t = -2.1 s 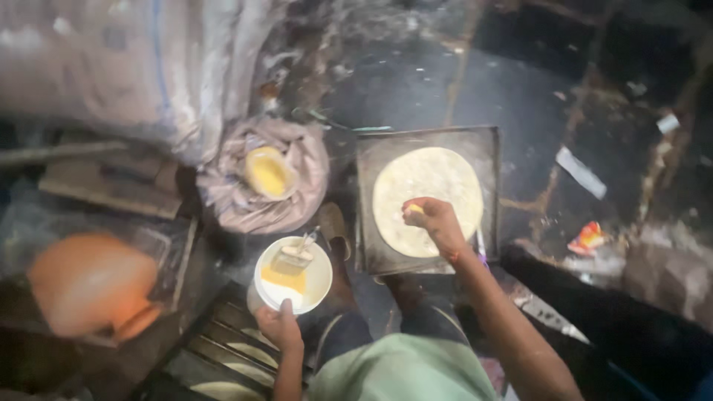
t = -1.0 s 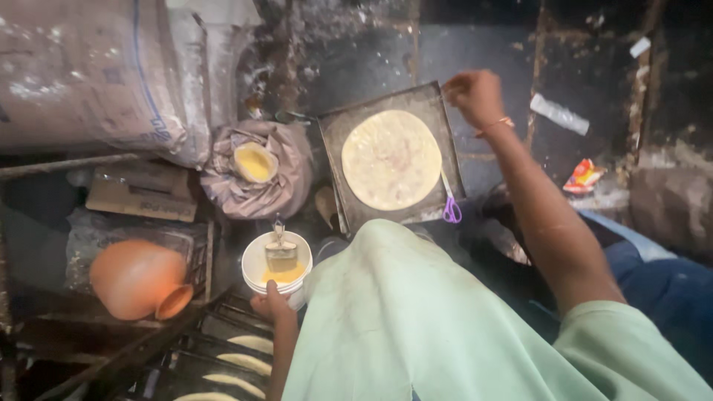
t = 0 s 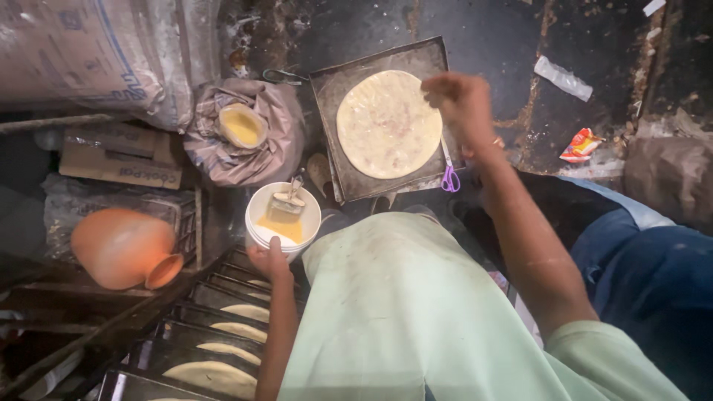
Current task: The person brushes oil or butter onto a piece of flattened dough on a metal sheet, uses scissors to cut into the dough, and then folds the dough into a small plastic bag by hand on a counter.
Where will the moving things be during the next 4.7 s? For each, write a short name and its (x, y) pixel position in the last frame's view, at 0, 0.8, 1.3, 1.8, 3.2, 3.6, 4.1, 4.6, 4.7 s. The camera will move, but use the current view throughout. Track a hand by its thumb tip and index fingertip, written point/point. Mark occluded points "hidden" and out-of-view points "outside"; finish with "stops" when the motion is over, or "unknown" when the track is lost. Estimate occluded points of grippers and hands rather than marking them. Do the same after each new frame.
white plastic tub: (283, 219) (274, 228) (276, 224) (273, 228) (358, 225) (353, 240) (341, 282) (341, 245) (347, 241)
basting brush: (287, 203) (279, 212) (282, 209) (279, 212) (364, 206) (357, 217) (346, 259) (342, 224) (348, 220)
purple-handled scissors: (449, 172) (449, 172) (449, 172) (449, 172) (474, 159) (435, 145) (410, 74) (365, 124) (376, 134)
left hand: (274, 237)/(261, 238) (267, 248)/(254, 247) (269, 244)/(256, 245) (265, 246)/(252, 248) (349, 246)/(336, 240) (343, 270)/(330, 262) (334, 308)/(321, 307) (337, 275)/(325, 272) (337, 264)/(322, 261)
right hand: (440, 99)/(427, 84) (515, 95)/(497, 79) (473, 129)/(464, 117) (503, 84)/(492, 70) (485, 154)/(480, 146) (440, 146)/(442, 137) (411, 75)/(414, 68) (371, 124)/(367, 114) (377, 132)/(374, 122)

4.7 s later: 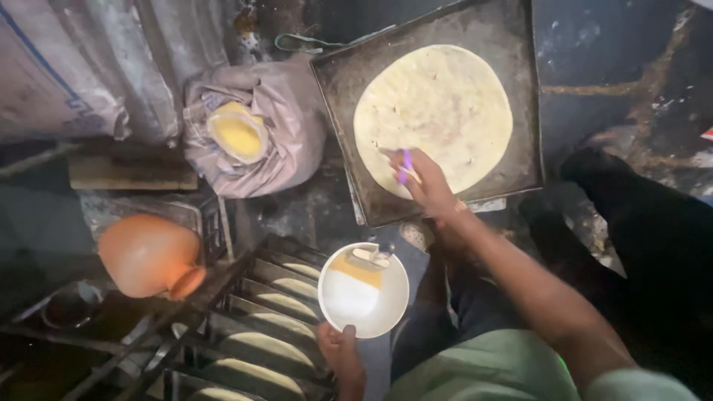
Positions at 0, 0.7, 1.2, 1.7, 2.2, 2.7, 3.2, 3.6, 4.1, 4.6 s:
white plastic tub: (363, 290) (340, 268) (312, 259) (314, 265) (358, 298) (395, 368) (409, 394) (417, 386) (410, 389) (425, 386)
basting brush: (367, 260) (345, 240) (323, 235) (326, 241) (354, 273) (387, 343) (399, 365) (407, 358) (399, 360) (418, 354)
purple-handled scissors: (401, 163) (441, 135) (520, 137) (568, 144) hidden hidden hidden hidden hidden hidden
square metal baking tray: (431, 116) (431, 116) (431, 116) (431, 116) (443, 127) (377, 222) (338, 251) (335, 244) (335, 236) (315, 262)
round flattened dough: (433, 120) (433, 120) (433, 120) (433, 120) (444, 123) (374, 221) (335, 251) (330, 242) (330, 237) (309, 261)
left hand: (348, 323)/(331, 314) (327, 304)/(313, 298) (295, 292)/(281, 283) (299, 295)/(286, 288) (349, 334)/(324, 339) outside outside outside outside outside
right hand: (398, 172)/(394, 157) (446, 141)/(447, 132) (523, 148)/(538, 136) (546, 143)/(563, 138) (522, 110)/(526, 104) (460, 207)/(451, 203) (420, 220)/(391, 207) (397, 194)/(372, 191) (366, 201)/(360, 200) (331, 233)/(335, 233)

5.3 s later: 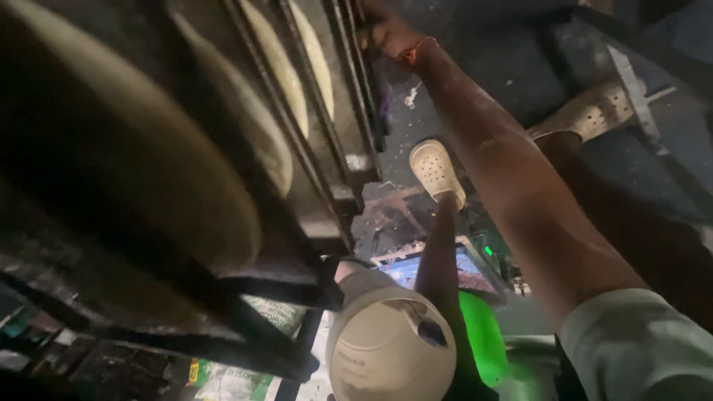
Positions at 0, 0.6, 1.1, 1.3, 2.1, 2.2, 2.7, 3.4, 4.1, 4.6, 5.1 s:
white plastic tub: (392, 345) (404, 290) (460, 320) (494, 301) (525, 298) (543, 284) outside hidden hidden hidden hidden
basting brush: (421, 324) (435, 260) (531, 292) (645, 387) outside outside outside hidden hidden hidden hidden
left hand: (376, 389)/(355, 369) (382, 342)/(359, 327) outside/(424, 349) outside/(438, 400) outside outside outside unknown
right hand: (376, 40)/(351, 2) outside unknown

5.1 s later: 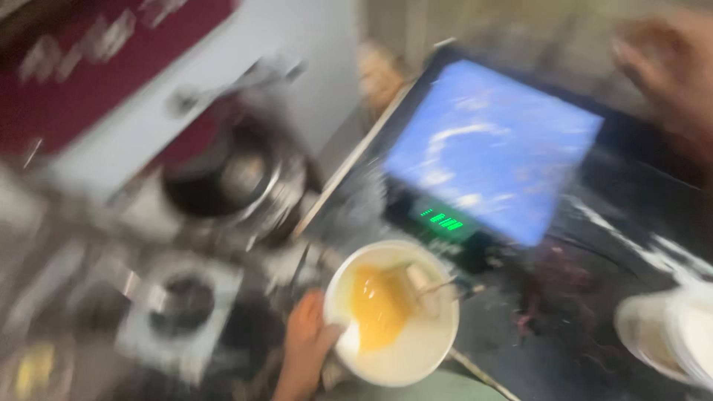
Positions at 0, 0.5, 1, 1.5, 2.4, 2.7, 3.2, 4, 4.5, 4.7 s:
white plastic tub: (391, 313) (322, 337) outside outside outside outside outside outside hidden hidden
basting brush: (422, 288) outside outside outside outside hidden hidden hidden hidden hidden
clear plastic bag with yellow contents: (36, 365) (36, 365) (36, 365) (36, 365) (36, 365) (36, 365) (36, 365) outside outside outside
left hand: (340, 329)/(337, 303) outside/(201, 398) outside outside outside outside outside outside outside outside
right hand: (566, 11)/outside (349, 320)/(349, 291) (131, 396)/(147, 390) outside outside unknown

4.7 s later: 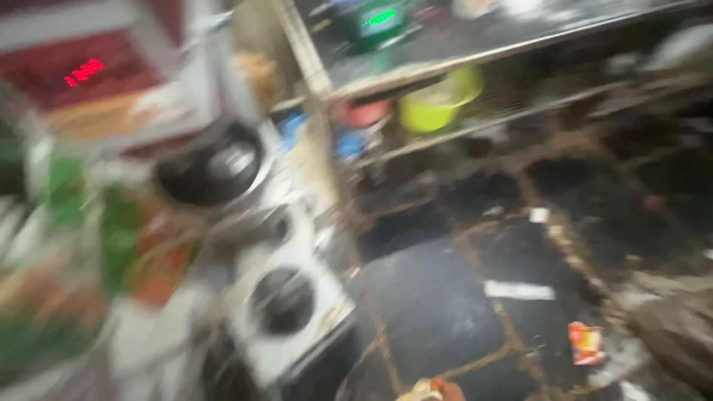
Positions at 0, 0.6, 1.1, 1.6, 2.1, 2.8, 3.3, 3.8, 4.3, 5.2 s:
clear plastic bag with yellow contents: (421, 391) (497, 248) (594, 181) (712, 108) outside outside outside outside outside outside
left hand: (391, 388)/(396, 375) (493, 241)/(499, 233) (593, 177)/(599, 181) outside outside outside outside outside outside outside
right hand: (410, 380)/(422, 377) (516, 229)/(519, 231) (619, 158)/(626, 166) outside outside outside outside outside outside outside

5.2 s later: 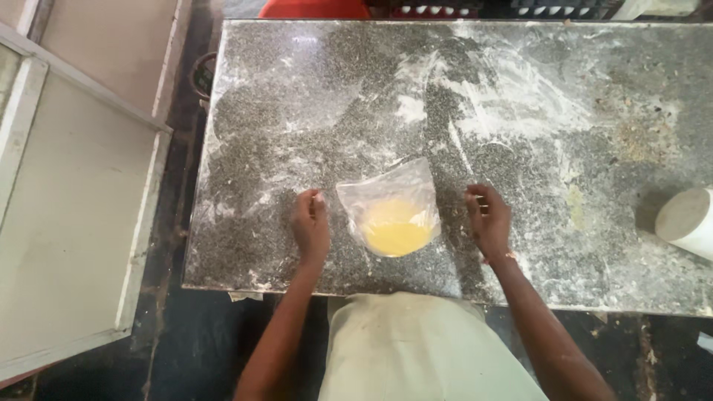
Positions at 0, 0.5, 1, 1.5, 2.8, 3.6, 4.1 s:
clear plastic bag with yellow contents: (392, 217) (396, 230) (397, 223) (392, 246) (410, 259) (410, 245) (412, 246)
left hand: (319, 192)/(320, 191) (352, 227)/(353, 224) (408, 235)/(410, 240) (372, 222)/(375, 216) (412, 234)/(411, 254) (409, 239)/(414, 229) (403, 237)/(405, 226)
right hand: (466, 190)/(463, 186) (437, 215)/(430, 210) (423, 247)/(415, 237) (421, 231)/(411, 216) (425, 226)/(417, 219) (418, 226)/(416, 233) (413, 232)/(416, 237)

